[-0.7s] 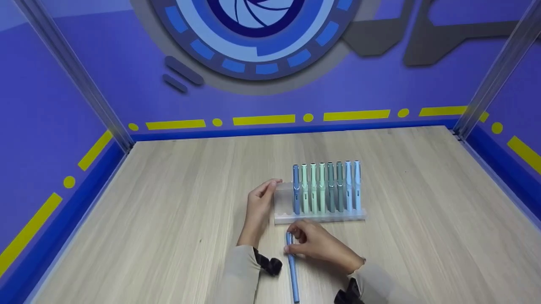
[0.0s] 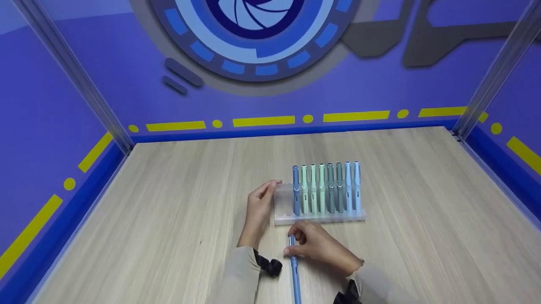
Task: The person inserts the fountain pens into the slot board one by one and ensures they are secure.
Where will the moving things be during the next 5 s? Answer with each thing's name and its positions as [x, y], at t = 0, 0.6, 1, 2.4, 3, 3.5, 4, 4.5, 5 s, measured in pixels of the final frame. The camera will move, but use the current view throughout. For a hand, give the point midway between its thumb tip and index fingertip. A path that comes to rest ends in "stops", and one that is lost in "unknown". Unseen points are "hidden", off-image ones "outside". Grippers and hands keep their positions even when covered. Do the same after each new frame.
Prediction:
blue fountain pen: [295, 270] [311, 265] [312, 262] [304, 242] [300, 226] [296, 211] [292, 200] [291, 192] [291, 194]
right hand: [290, 246] [292, 243] [292, 239] [294, 218] [294, 202] [294, 188] [296, 179] stops

